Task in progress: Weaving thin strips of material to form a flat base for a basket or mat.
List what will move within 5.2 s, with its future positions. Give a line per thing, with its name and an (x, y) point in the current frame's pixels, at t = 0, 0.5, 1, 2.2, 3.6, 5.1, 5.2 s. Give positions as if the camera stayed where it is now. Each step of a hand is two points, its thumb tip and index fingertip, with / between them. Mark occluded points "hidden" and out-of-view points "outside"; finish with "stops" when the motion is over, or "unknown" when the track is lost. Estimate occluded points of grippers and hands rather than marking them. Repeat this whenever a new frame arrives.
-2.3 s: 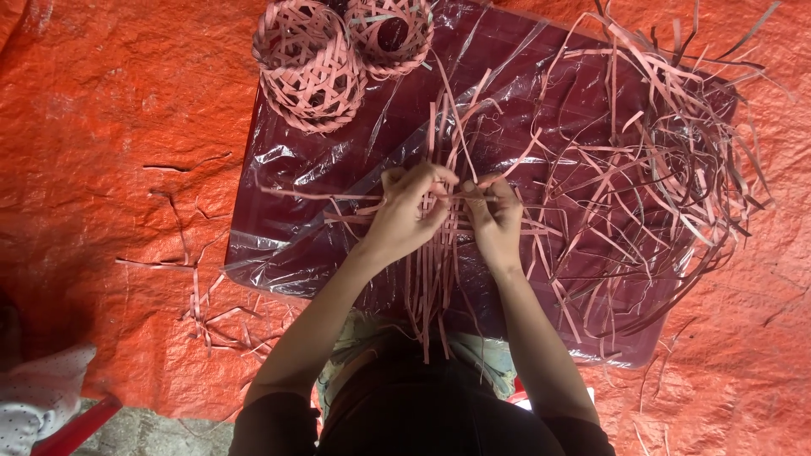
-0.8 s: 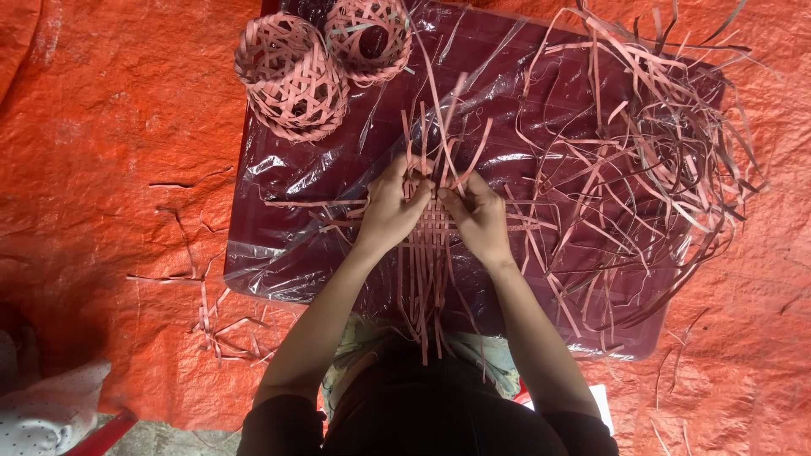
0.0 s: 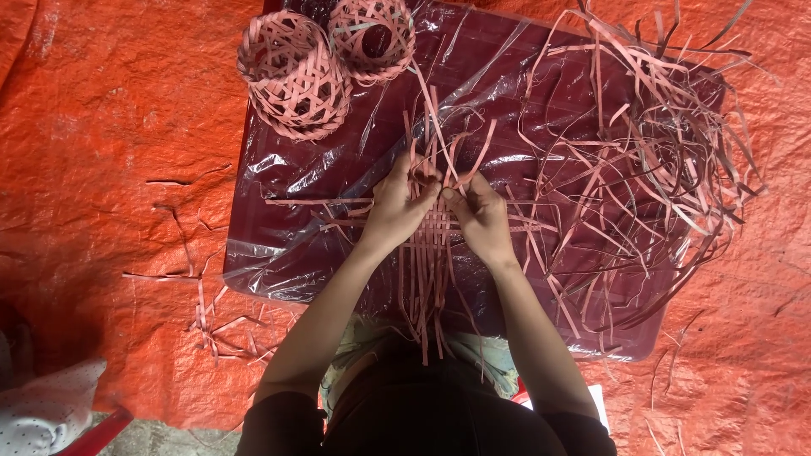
thin pink weaving strip: (459, 185) (453, 184) (456, 205) (422, 191) stops
left hand: (433, 188)/(430, 170) (438, 193)/(432, 170) (433, 202)/(440, 207) (417, 206)/(410, 192) (420, 210)/(408, 195) (425, 202)/(408, 191) (417, 202)/(409, 182)
right hand: (446, 197)/(446, 193) (461, 190)/(457, 189) (539, 169)/(532, 170) (453, 191)/(448, 192) (428, 211)/(430, 192) stops

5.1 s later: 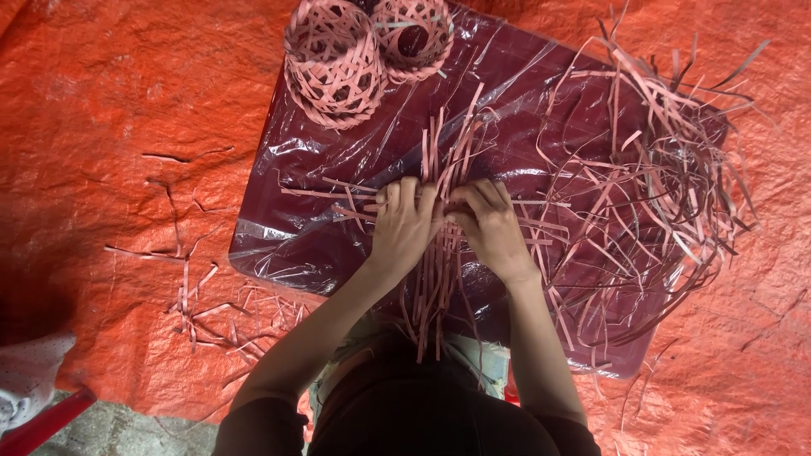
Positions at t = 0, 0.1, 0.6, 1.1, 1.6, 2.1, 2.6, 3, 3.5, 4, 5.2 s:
left hand: (442, 207)/(429, 193) (435, 206)/(431, 185) (415, 213)/(420, 203) (441, 231)/(422, 202) (441, 229)/(419, 199) (442, 227)/(417, 202) (441, 228)/(422, 202) (441, 229)/(426, 199) (441, 226)/(425, 200) (439, 227)/(428, 190) (432, 202)/(417, 203)
right hand: (446, 217)/(450, 202) (447, 216)/(452, 202) (456, 213)/(454, 200) (444, 243)/(450, 204) stops

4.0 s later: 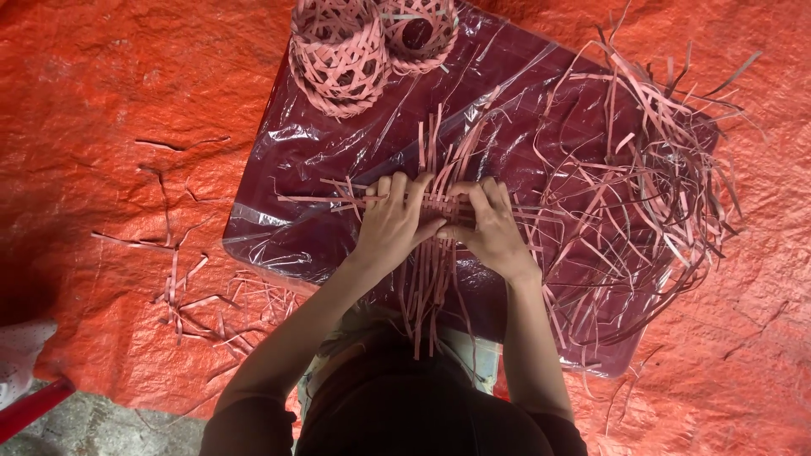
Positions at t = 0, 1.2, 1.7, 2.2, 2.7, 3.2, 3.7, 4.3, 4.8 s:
left hand: (436, 218)/(427, 180) (430, 193)/(415, 193) (432, 193)/(417, 194) (424, 191)/(421, 178) (419, 204)/(423, 185) (438, 220)/(427, 189) (441, 220)/(425, 190) (441, 213)/(420, 190) (428, 220)/(423, 196)

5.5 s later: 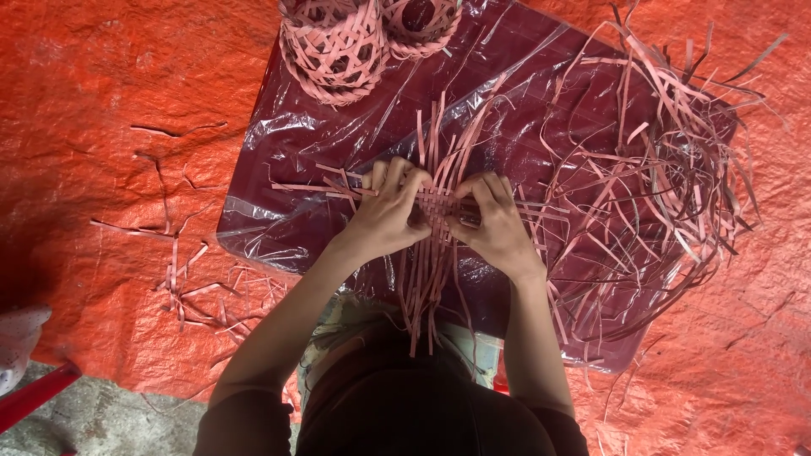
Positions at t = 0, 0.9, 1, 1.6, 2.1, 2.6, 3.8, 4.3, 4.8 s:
left hand: (417, 224)/(427, 186) (414, 228)/(428, 187) (414, 222)/(426, 176) (424, 180)/(416, 180) (422, 181)/(416, 178) (418, 181)/(415, 181) (412, 226)/(415, 158) (414, 224)/(423, 181) (417, 233)/(422, 176)
right hand: (450, 221)/(456, 200) (449, 223)/(454, 199) (448, 224)/(454, 199) (449, 227)/(456, 199) (426, 244)/(454, 198) (416, 242)/(456, 200) (433, 241)/(455, 197) (435, 216)/(445, 187) (438, 218)/(444, 190)

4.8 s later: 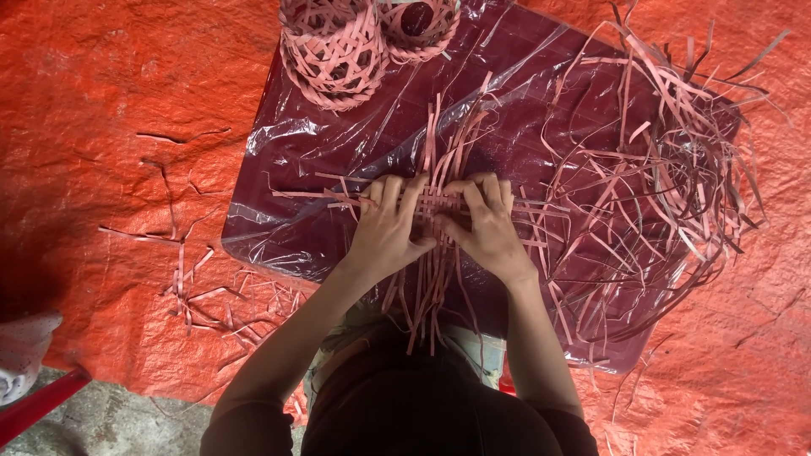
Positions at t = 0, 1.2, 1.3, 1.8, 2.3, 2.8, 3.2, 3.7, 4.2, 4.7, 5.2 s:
left hand: (419, 236)/(423, 180) (436, 220)/(423, 182) (436, 220)/(423, 182) (425, 227)/(422, 181) (425, 226)/(419, 181) (425, 227)/(420, 184) (424, 227)/(423, 183) (459, 232)/(423, 186) (460, 239)/(425, 187) (467, 238)/(436, 168) (445, 227)/(426, 167)
right hand: (440, 221)/(445, 193) (437, 222)/(446, 193) (437, 222)/(446, 193) (445, 219)/(447, 197) (441, 214)/(452, 194) (458, 219)/(449, 195) (460, 223)/(454, 196) (460, 201)/(460, 184) (455, 212)/(458, 185) (458, 215)/(459, 185) (455, 220)/(457, 183)

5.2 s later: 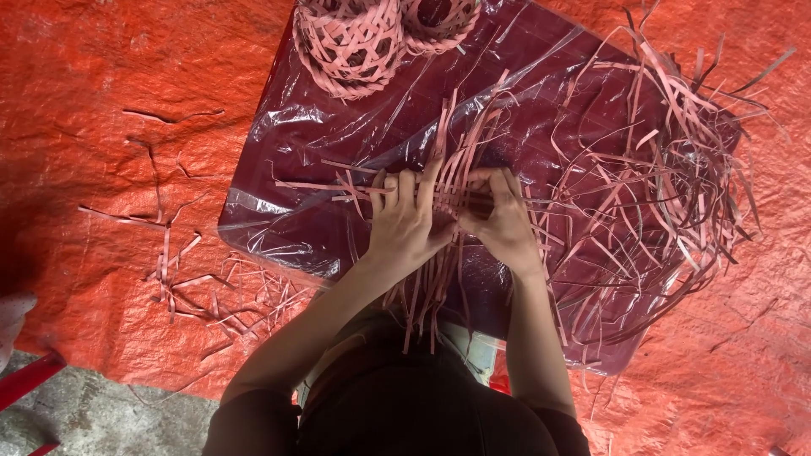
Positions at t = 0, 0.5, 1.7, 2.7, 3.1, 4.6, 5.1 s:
left hand: (451, 225)/(437, 163) (447, 227)/(433, 162) (454, 234)/(434, 156) (441, 229)/(432, 156) (436, 224)/(431, 157) (434, 239)/(430, 159) (438, 225)/(426, 158)

